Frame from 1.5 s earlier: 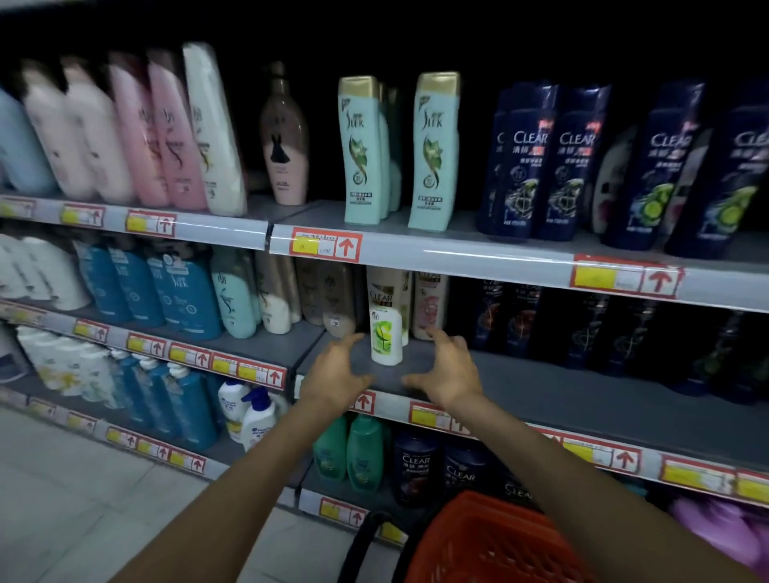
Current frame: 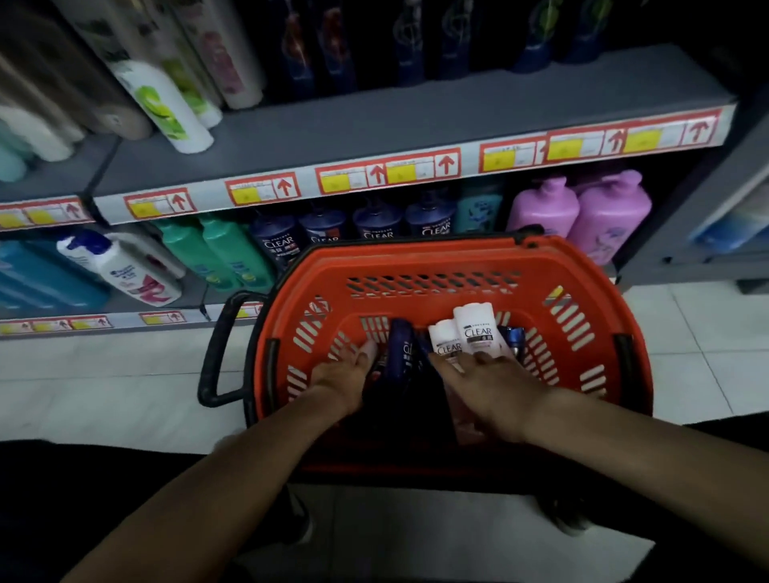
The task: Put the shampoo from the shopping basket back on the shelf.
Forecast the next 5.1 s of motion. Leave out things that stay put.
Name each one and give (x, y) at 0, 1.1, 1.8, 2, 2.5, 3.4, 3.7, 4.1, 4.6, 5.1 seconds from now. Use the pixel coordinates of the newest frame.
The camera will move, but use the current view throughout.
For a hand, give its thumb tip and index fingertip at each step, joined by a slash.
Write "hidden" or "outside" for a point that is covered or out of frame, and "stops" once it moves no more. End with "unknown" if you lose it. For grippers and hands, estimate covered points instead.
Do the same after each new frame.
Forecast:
white Clear shampoo bottle with green lime label: (365, 356) (357, 337) (392, 311) (390, 313) (380, 299) (226, 210) (163, 145) (138, 90) (147, 94) (146, 116)
left hand: (355, 396)/(361, 349) (352, 340)/(355, 313) (356, 316)/(406, 328) (358, 326)/(408, 350) (350, 296)/(389, 317) (198, 246)/(220, 222) (136, 196)/(135, 160) (126, 143)/(114, 106) (135, 140)/(121, 110) (159, 179)/(130, 143)
right hand: (475, 409)/(435, 345) (447, 389)/(434, 323) (424, 308)/(412, 309) (416, 295)/(409, 296) (409, 256)/(409, 275) (203, 264)/(199, 214) (154, 204)/(141, 149) (135, 145)/(131, 90) (141, 141)/(146, 95) (200, 185)/(203, 122)

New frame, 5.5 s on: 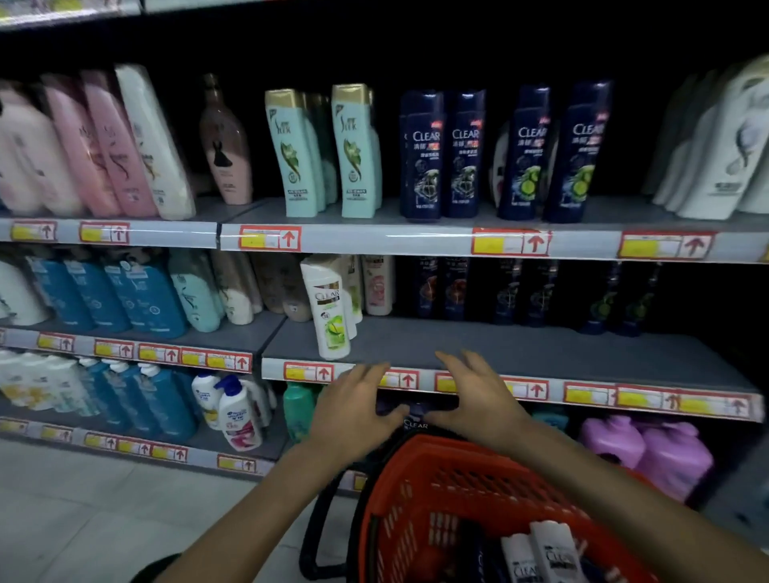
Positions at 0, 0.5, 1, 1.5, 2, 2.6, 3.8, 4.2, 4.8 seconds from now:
white Clear shampoo bottle with pink flower label: (558, 554) (558, 554) outside outside outside (486, 515) (492, 443) (445, 384) (399, 302)
left hand: (408, 404)/(388, 359) (517, 526)/(494, 452) outside/(541, 567) outside (569, 580)/(553, 575) (509, 505)/(495, 494) (482, 445)/(481, 437) (451, 391)/(445, 378) (397, 320)/(394, 311)
right hand: (420, 415)/(439, 347) (575, 578)/(555, 483) outside outside outside (488, 561)/(498, 527) (491, 464)/(497, 442) (451, 426)/(455, 386) (394, 343)/(403, 321)

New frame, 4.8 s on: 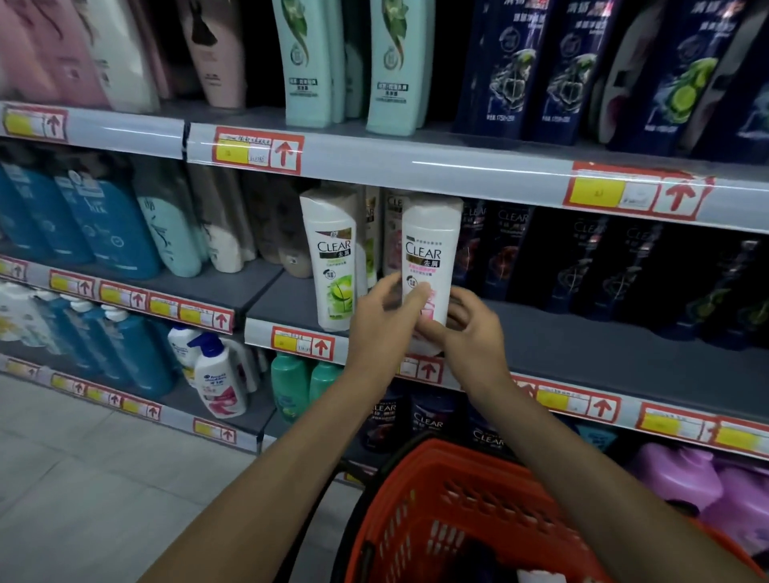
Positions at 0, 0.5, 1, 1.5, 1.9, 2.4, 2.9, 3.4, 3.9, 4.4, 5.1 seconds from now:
white Clear shampoo bottle with pink flower label: (428, 264) (410, 241) (401, 247) stops
white Clear shampoo bottle with pink flower label: (537, 577) (537, 577) (537, 577) (537, 577) (537, 577) (537, 577) outside outside outside (515, 572) (584, 559)
left hand: (424, 289)/(421, 276) (402, 308)/(404, 269) (416, 329)/(408, 288) (475, 401)/(433, 311) (557, 511)/(530, 378) outside/(578, 570) outside outside outside (557, 568)/(537, 557) (575, 531)/(569, 517)
right hand: (415, 319)/(430, 290) (397, 272)/(411, 272) (412, 308)/(437, 270) (482, 378)/(519, 277) (634, 546)/(628, 402) outside outside outside outside outside/(547, 582) outside/(567, 535)

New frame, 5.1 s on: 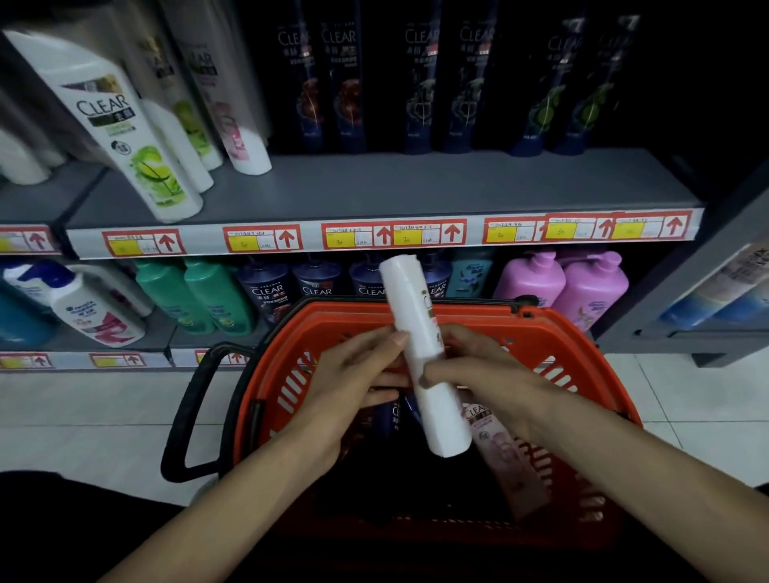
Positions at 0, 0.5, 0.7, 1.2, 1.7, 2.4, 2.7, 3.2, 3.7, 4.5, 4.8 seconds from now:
white Clear shampoo bottle with pink flower label: (425, 356) (412, 340) (372, 320) (269, 218) (221, 110) (218, 111) (224, 113) (222, 119) stops
left hand: (403, 334)/(407, 327) (400, 328)/(394, 312) (380, 317)/(364, 292) (261, 222)/(258, 193) (212, 144)/(193, 115) (229, 204)/(232, 151) (226, 210)/(231, 158) (242, 214)/(206, 164) (323, 301)/(270, 207) (465, 451)/(478, 382) (466, 466)/(498, 426)
right hand: (425, 383)/(414, 343) (403, 371)/(401, 310) (358, 357)/(363, 286) (290, 281)/(308, 227) (200, 181)/(235, 163) (212, 159)/(236, 136) (222, 172)/(250, 137) (255, 206)/(294, 133) (378, 330)/(382, 196) (569, 488)/(533, 415) (605, 551)/(567, 479)

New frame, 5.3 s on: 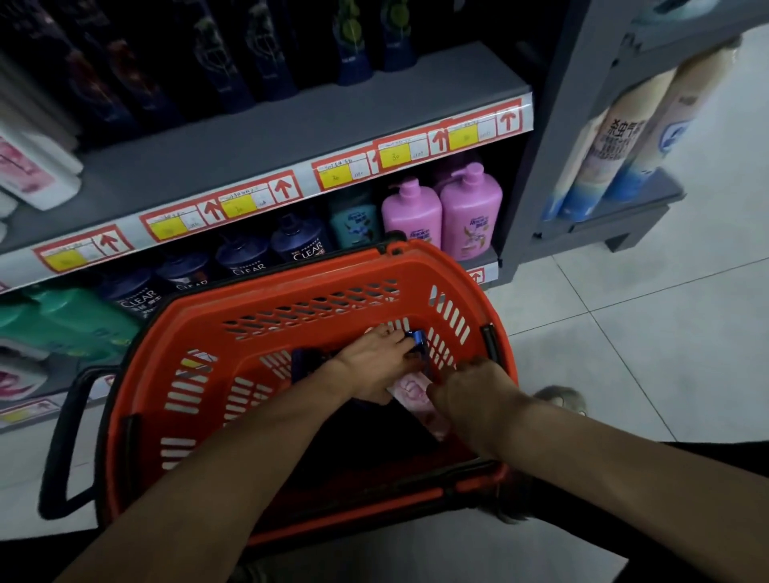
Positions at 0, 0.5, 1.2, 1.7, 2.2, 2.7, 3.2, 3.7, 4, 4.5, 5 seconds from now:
white Clear shampoo bottle with pink flower label: (415, 393) (349, 379) (285, 364) (242, 299) (164, 312) (140, 319) (92, 266) outside outside outside outside
left hand: (382, 402)/(400, 365) (314, 408)/(317, 357) (249, 373)/(257, 313) (219, 329)/(214, 304) (153, 319)/(176, 311) (92, 320)/(156, 314) (68, 271)/(98, 264) outside outside outside (1, 236)/outside
right hand: (450, 412)/(424, 374) (401, 408)/(376, 346) (299, 412)/(293, 369) (250, 373)/(243, 331) (146, 377)/(153, 323) (162, 333)/(159, 334) (87, 327)/(106, 283) outside outside outside (7, 230)/(14, 151)

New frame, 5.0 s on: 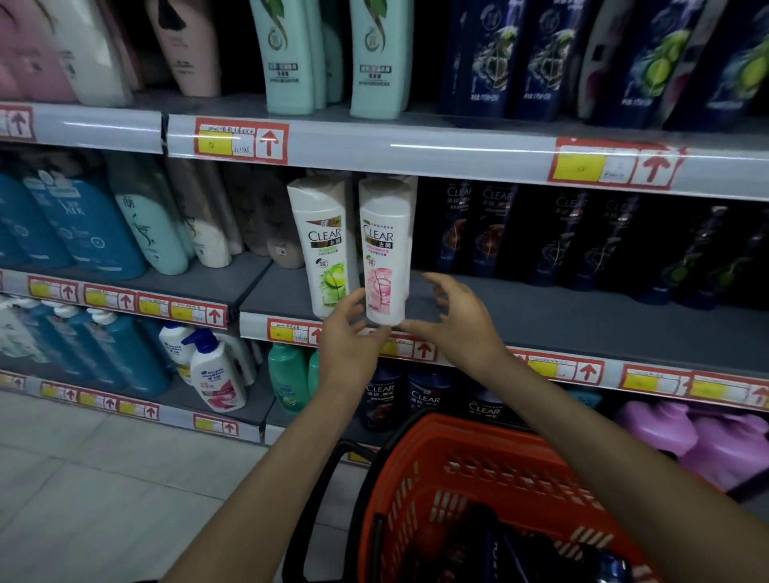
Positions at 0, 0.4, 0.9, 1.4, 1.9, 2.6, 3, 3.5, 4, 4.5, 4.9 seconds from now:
dark blue Clear shampoo bottle with red graphic: (487, 543) (487, 543) (487, 543) (494, 562) (486, 562) (522, 554) (520, 508) (535, 493) (601, 519) (586, 479) (542, 417)
left hand: (393, 327)/(375, 289) (471, 395)/(443, 347) outside/(534, 480) outside/(475, 540) outside/(483, 572) (561, 578)/(532, 521) (554, 529)/(527, 492) (559, 490)/(539, 489) (523, 435)/(548, 466) (579, 455)/(576, 457) (556, 414)/(560, 409)
right hand: (400, 325)/(424, 274) (487, 426)/(508, 321) outside/(609, 518) outside outside outside/(567, 562) outside/(552, 500) (557, 574)/(565, 504) (615, 552)/(580, 524) (569, 494)/(569, 457) (549, 453)/(566, 412)

